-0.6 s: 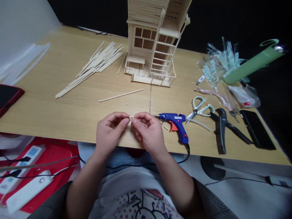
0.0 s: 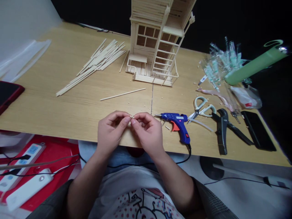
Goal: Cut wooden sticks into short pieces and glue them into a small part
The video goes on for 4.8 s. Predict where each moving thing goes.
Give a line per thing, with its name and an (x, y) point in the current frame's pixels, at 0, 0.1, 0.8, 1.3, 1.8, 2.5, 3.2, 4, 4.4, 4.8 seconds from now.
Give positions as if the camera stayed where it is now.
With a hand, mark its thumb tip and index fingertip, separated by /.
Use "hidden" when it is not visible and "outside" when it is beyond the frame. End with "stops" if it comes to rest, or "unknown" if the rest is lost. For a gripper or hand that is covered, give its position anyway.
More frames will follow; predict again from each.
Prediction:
blue hot glue gun: (178, 122) (178, 122) (178, 121) (185, 117) (185, 119) (167, 125) stops
right hand: (130, 119)/(132, 120) (131, 120)/(132, 121) (177, 123)/(181, 126) (186, 126)/(186, 127) (187, 130)/(172, 130) (163, 131)/(155, 141) (160, 131)/(155, 141) stops

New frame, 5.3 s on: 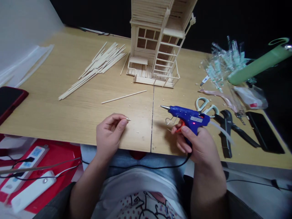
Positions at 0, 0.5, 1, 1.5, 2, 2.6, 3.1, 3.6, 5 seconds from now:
blue hot glue gun: (190, 118) (183, 120) (179, 121) stops
small glued wooden stick part: (128, 120) (128, 119) (129, 120) (129, 120) (130, 120) (132, 122) (133, 122) (133, 122) (126, 119)
tiny cut wooden piece: (137, 133) (137, 133) (137, 133) (139, 132) (140, 131) (141, 125) (135, 122) hidden hidden
left hand: (126, 120)/(126, 120) (126, 120)/(126, 120) (127, 120)/(126, 120) (128, 120)/(128, 120) (128, 120)/(128, 121) (130, 122)/(130, 123) (132, 123)/(133, 125) (132, 123)/(133, 125) (125, 120)/(124, 119)
right hand: (179, 126)/(174, 134) (176, 124)/(184, 135) (164, 128)/(165, 131) (140, 131)/(136, 132) (144, 132)/(140, 130) (142, 125)/(141, 127) (137, 122)/(135, 123) (136, 121)/(135, 123) (181, 126)/(187, 125)

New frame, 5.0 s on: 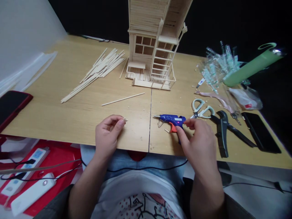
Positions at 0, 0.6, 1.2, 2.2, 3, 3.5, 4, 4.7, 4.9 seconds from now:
blue hot glue gun: (175, 121) (178, 121) (222, 122) (157, 129) (156, 129) (157, 129) (191, 115) (179, 122) (179, 122)
right hand: (177, 127)/(183, 126) (180, 132)/(183, 133) (202, 130)/(206, 127) (154, 136)/(147, 144) (154, 136)/(151, 146) (154, 136)/(153, 148) (181, 124)/(177, 128) (178, 124)/(182, 126) (142, 132)/(140, 134)

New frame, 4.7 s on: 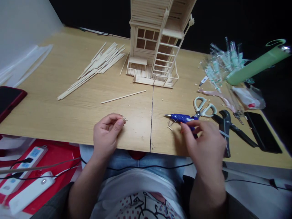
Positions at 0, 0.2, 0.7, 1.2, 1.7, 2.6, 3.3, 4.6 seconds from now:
right hand: (181, 124)/(184, 125) (143, 132)/(141, 134) (138, 131)/(135, 134) (134, 122)/(133, 123) (130, 121)/(129, 122) (130, 121)/(129, 122) (130, 121)/(129, 121) (129, 123)/(130, 117)

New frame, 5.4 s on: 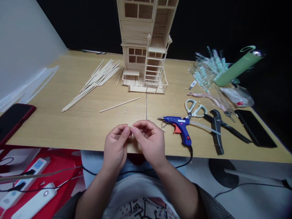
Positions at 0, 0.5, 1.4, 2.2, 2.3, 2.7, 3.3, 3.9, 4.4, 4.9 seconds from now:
blue hot glue gun: (180, 124) (180, 124) (180, 124) (195, 122) (177, 130) (165, 134) (164, 137) (164, 137) (164, 137) (187, 120)
small glued wooden stick part: (130, 127) (133, 132) (105, 119) (129, 128) (130, 128) (130, 129) (129, 128) (129, 128) (129, 129) (122, 126)
left hand: (130, 128)/(128, 128) (133, 134)/(130, 133) (106, 121)/(104, 122) (128, 129)/(128, 130) (128, 129)/(128, 130) (129, 129)/(129, 130) (128, 128)/(129, 129) (128, 129)/(129, 129) (128, 129)/(128, 129) (122, 127)/(120, 126)
right hand: (130, 128)/(133, 127) (134, 134)/(136, 134) (201, 120)/(205, 121) (180, 132)/(180, 130) (171, 143)/(166, 138) (158, 143)/(153, 144) (157, 146)/(154, 150) (157, 145)/(155, 152) (156, 144)/(156, 153) (176, 128)/(177, 134)

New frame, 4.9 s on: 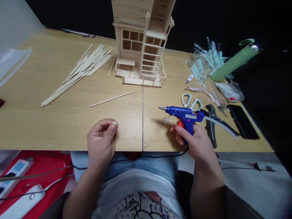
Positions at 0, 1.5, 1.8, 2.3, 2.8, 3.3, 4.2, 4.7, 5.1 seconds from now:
blue hot glue gun: (186, 116) (178, 116) stops
small glued wooden stick part: (116, 123) (118, 124) (119, 124) (119, 124) (119, 124) (119, 125) (120, 124) (122, 125) (125, 126)
tiny cut wooden piece: (153, 98) (153, 98) (153, 98) (153, 98) (153, 98) (151, 99) (141, 109) (130, 120) (131, 127)
left hand: (117, 125)/(114, 123) (118, 125)/(116, 125) (118, 125)/(117, 124) (118, 126)/(117, 125) (118, 125)/(117, 125) (118, 126)/(117, 125) (119, 126)/(117, 125) (120, 126)/(120, 126) (124, 126)/(123, 127)
right hand: (175, 125)/(175, 130) (138, 107)/(136, 109) (140, 107)/(137, 107) (134, 112)/(133, 114) (157, 95)/(153, 96) (154, 97)/(154, 97) (150, 103)/(148, 104) (132, 116)/(131, 119) (132, 124)/(131, 127)

